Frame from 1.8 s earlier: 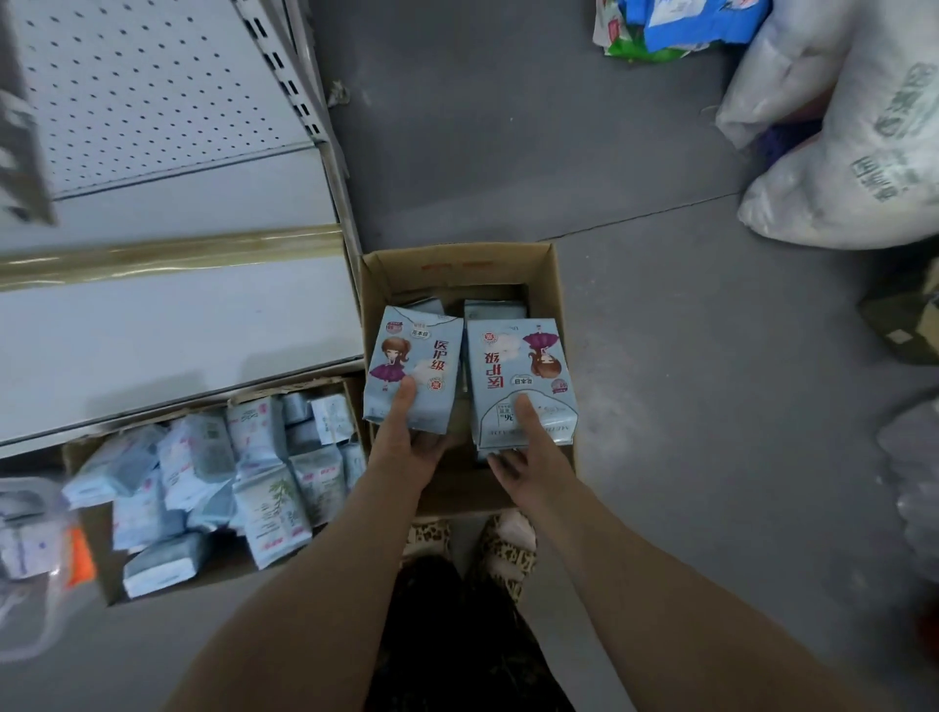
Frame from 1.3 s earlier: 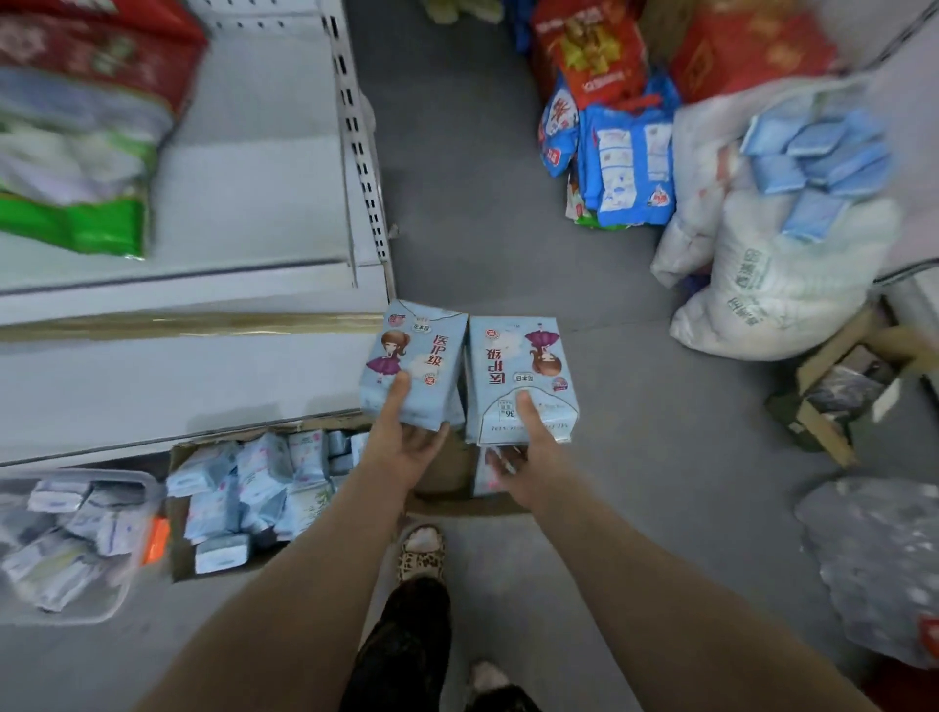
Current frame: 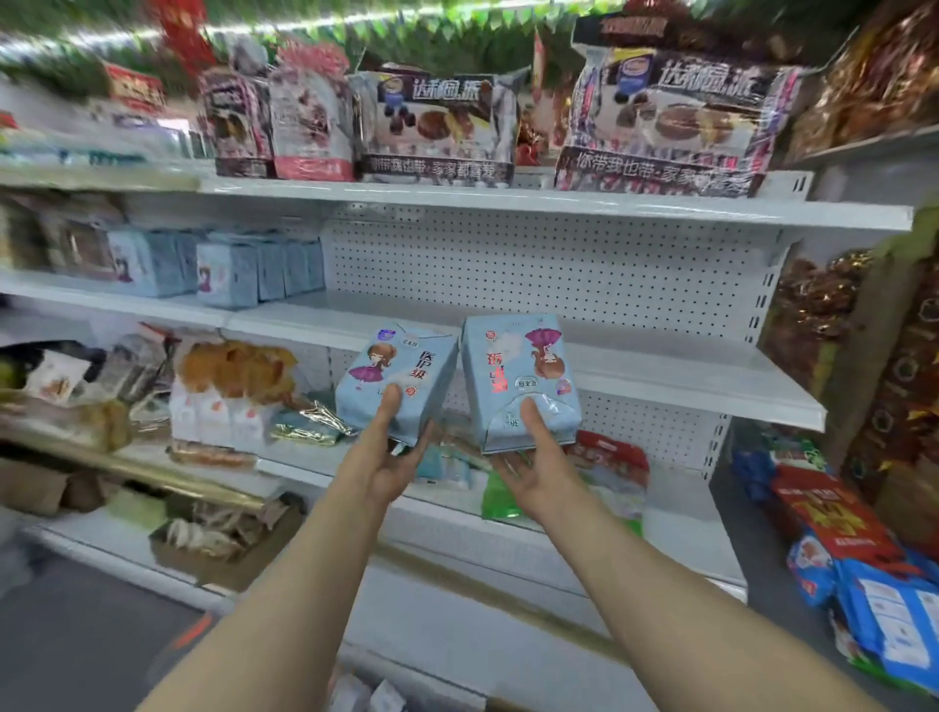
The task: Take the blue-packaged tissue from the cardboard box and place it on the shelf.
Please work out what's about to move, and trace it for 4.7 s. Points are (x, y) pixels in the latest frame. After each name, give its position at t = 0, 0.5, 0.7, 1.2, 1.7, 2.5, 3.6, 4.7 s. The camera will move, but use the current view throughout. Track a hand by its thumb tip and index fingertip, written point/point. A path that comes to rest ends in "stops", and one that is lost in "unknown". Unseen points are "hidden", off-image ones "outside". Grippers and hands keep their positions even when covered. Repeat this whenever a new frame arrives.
small light blue tissue pack: (398, 379) (324, 308) (317, 286) (323, 298) stops
large light blue tissue pack: (521, 380) (427, 292) (409, 265) (370, 266) (329, 260) (198, 275) (127, 254) (159, 263)
left hand: (404, 387)/(403, 394) (312, 304)/(315, 321) (303, 278)/(308, 300) (306, 279)/(312, 305) (298, 283)/(304, 304) (207, 249)/(226, 243) (126, 243)/(133, 219) (165, 255)/(179, 233)
right hand: (514, 404)/(514, 411) (424, 311)/(431, 323) (408, 284)/(413, 296) (374, 283)/(381, 291) (338, 280)/(346, 289) (225, 248)/(255, 246) (150, 247)/(178, 234) (168, 254)/(190, 234)

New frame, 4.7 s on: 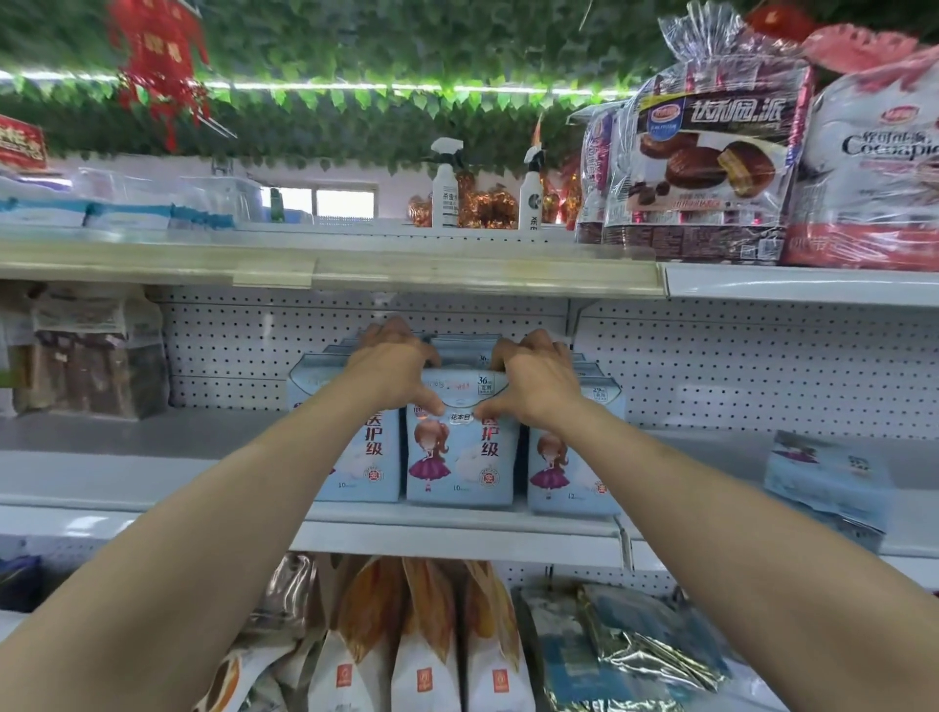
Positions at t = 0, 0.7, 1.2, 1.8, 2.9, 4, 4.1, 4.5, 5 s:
small light blue tissue pack: (827, 487) (827, 487) (827, 487) (827, 487) (782, 454) (646, 396) (643, 395) (639, 394) (632, 394)
large light blue tissue pack: (462, 437) (461, 416) (460, 417) (466, 401) stops
left hand: (452, 415)/(439, 362) (447, 394)/(435, 359) (458, 393)/(443, 352) (675, 385)/(633, 337) (749, 429)/(734, 444) (620, 394)/(607, 397) (617, 394)/(604, 395) (615, 402)/(599, 400) (620, 405)/(593, 403)
right hand: (473, 413)/(496, 365) (469, 395)/(487, 350) (471, 394)/(487, 347) (705, 372)/(715, 365) (792, 435)/(785, 398) (645, 402)/(655, 367) (642, 401)/(652, 367) (638, 401)/(647, 368) (635, 402)/(641, 368)

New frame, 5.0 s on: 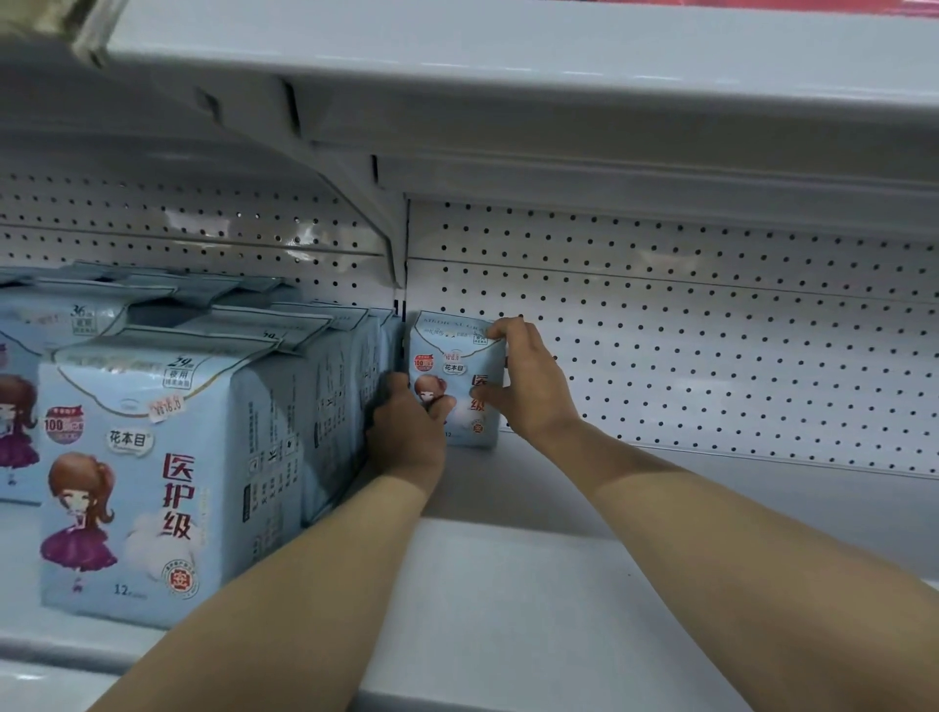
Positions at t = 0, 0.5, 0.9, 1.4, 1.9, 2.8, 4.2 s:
left hand: (450, 396)/(412, 390) (471, 408)/(426, 397) (611, 453)/(561, 355) outside unknown
right hand: (478, 392)/(491, 340) (519, 386)/(531, 319) (713, 458)/(700, 346) outside unknown

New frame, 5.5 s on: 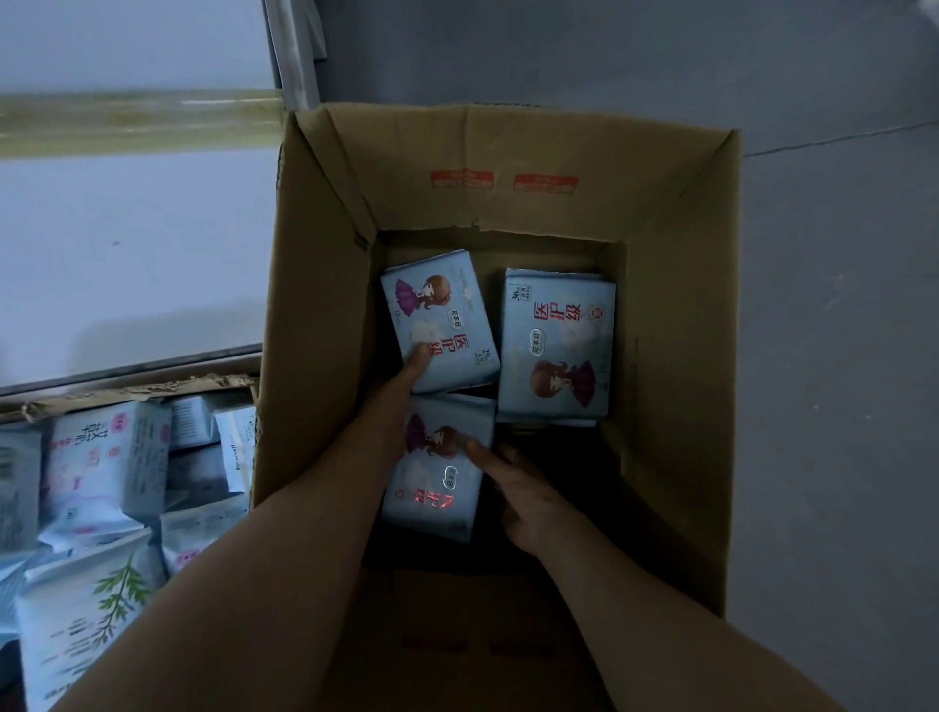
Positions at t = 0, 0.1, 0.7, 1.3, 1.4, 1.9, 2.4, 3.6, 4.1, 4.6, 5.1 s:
light blue tissue pack with cartoon girl: (440, 321) (442, 320) (449, 319) (386, 281) hidden hidden hidden hidden hidden hidden hidden
light blue tissue pack with cartoon girl: (439, 465) (439, 467) (450, 487) (593, 647) outside hidden hidden hidden hidden hidden hidden
left hand: (435, 346)/(442, 359) (436, 342)/(446, 357) (443, 320)/(458, 343) (335, 332)/(412, 387) unknown
right hand: (453, 450)/(460, 441) (456, 465)/(468, 448) (454, 510)/(459, 489) outside unknown

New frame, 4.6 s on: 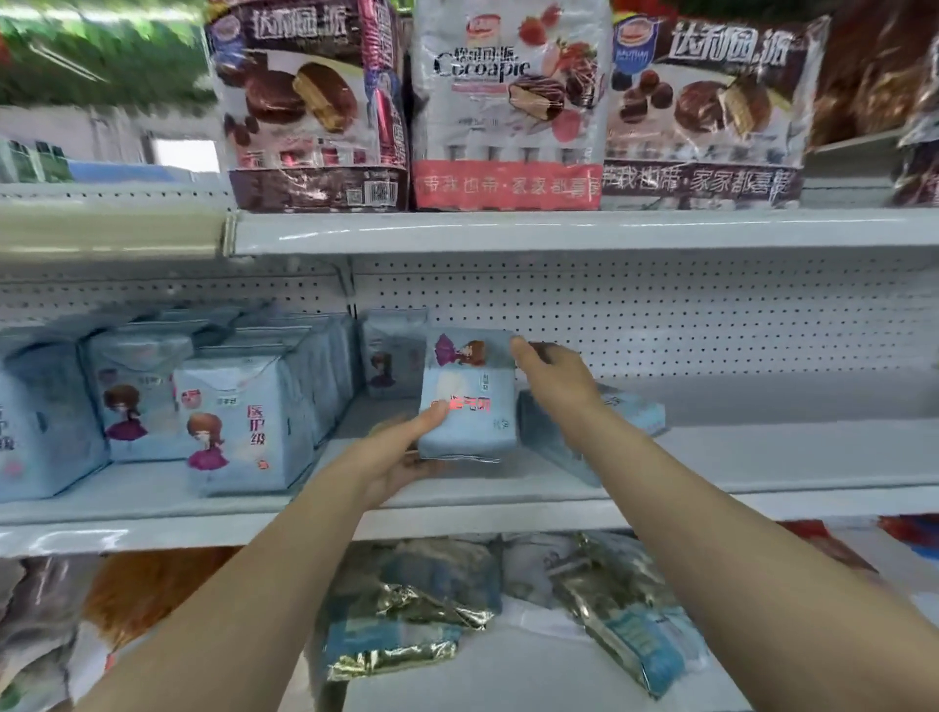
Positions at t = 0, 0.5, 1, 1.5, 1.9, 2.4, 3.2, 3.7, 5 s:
light blue tissue pack with cartoon girl: (469, 393) (438, 398) (457, 425) (441, 409) (435, 405) (421, 395) (390, 374) (380, 367) (393, 364)
left hand: (446, 410)/(449, 416) (378, 345)/(437, 373) (377, 348)/(412, 381) (409, 370)/(399, 379) (414, 364)/(390, 355) (406, 367)/(391, 364) (390, 352)/(382, 330) (374, 351)/(368, 329) (510, 368)/(480, 379)
right hand: (515, 337)/(516, 357) (492, 323)/(481, 350) (478, 363)/(478, 384) (474, 393)/(480, 373) (455, 407)/(461, 406) (444, 411)/(462, 404) (425, 401)/(439, 394) (407, 395)/(422, 385) (557, 355)/(586, 367)

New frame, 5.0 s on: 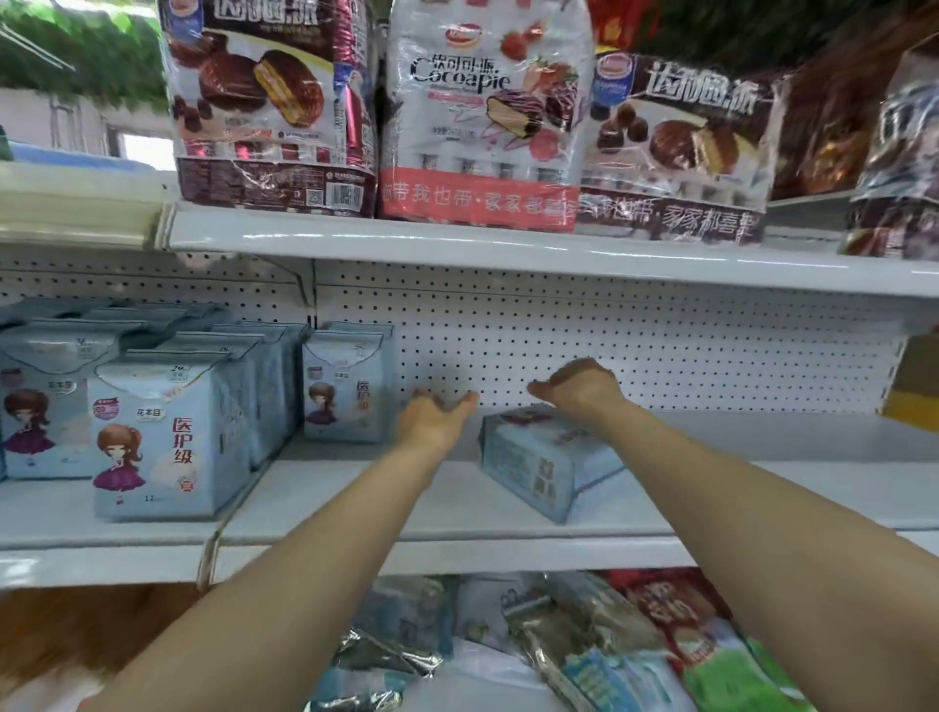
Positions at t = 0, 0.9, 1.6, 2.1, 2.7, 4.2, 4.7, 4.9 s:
light blue tissue pack with cartoon girl: (555, 458) (503, 429) (442, 430) (434, 424) (416, 407) (331, 412) stops
left hand: (474, 393)/(442, 403) (496, 408)/(456, 386) (412, 356)/(401, 383) (399, 382)/(384, 415) (397, 408)/(377, 385) (329, 381)/(321, 344) (324, 384)/(318, 353) (323, 385)/(318, 351)
right hand: (524, 382)/(552, 395) (525, 370)/(520, 399) (485, 366)/(463, 406) (464, 411)/(471, 416) (443, 405)/(463, 409) (349, 433)/(374, 419) (345, 430)/(368, 413) (343, 437)/(372, 419)

